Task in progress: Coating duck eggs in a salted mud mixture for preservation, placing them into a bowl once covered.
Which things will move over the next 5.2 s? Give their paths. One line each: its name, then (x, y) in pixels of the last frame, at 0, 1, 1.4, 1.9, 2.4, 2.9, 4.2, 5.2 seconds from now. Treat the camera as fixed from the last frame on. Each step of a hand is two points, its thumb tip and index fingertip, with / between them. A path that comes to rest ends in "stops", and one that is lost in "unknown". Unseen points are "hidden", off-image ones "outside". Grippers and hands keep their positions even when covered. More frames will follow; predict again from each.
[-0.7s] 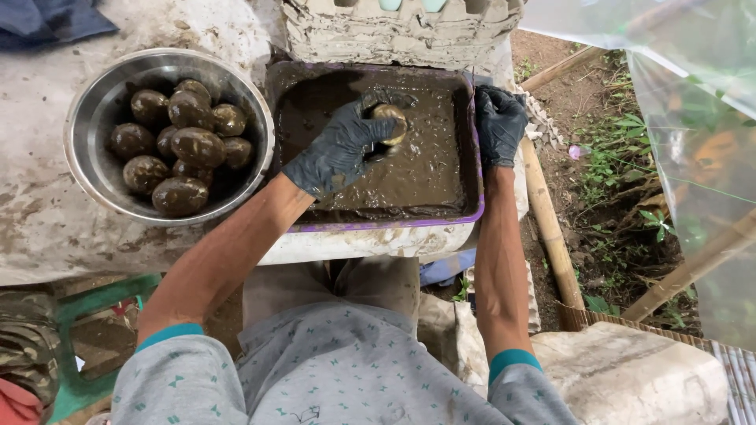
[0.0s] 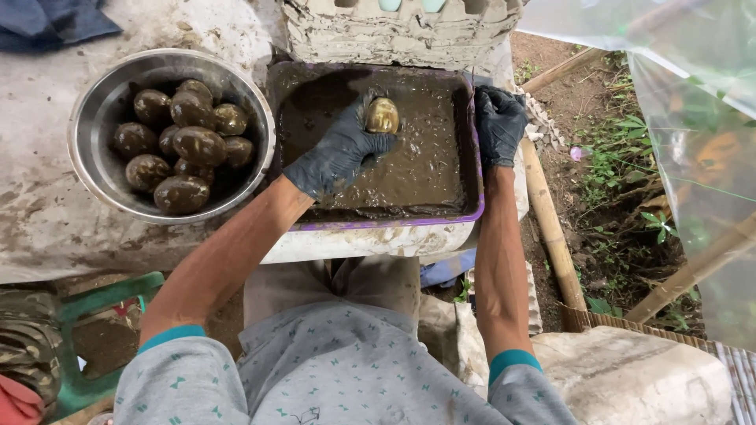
mud-coated duck egg: (382, 117) (367, 124) (272, 115) (315, 137) (336, 135) (337, 132) (280, 118) (297, 122)
left hand: (410, 133)/(396, 98) (381, 136)/(359, 105) (307, 121)/(280, 85) (306, 113)/(320, 101) (368, 131)/(352, 103) (356, 124)/(347, 106) (267, 103)/(286, 88) (301, 126)/(293, 87)

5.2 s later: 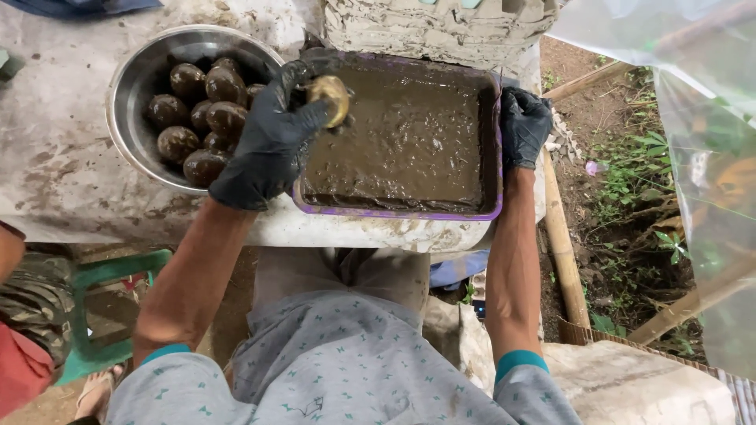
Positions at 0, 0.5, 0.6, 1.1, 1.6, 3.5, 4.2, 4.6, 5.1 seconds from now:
mud-coated duck egg: (328, 100) (358, 137) (365, 148) (420, 172) (420, 149) hidden (332, 115) (370, 103) (403, 92)
left hand: (333, 104)/(327, 66) (381, 156)/(377, 131) (383, 167)/(381, 136) (434, 174)/(432, 161) (429, 165)/(445, 144) (380, 155)/(400, 131) (349, 127)/(344, 106) (338, 136)/(342, 116) (401, 90)/(410, 92)

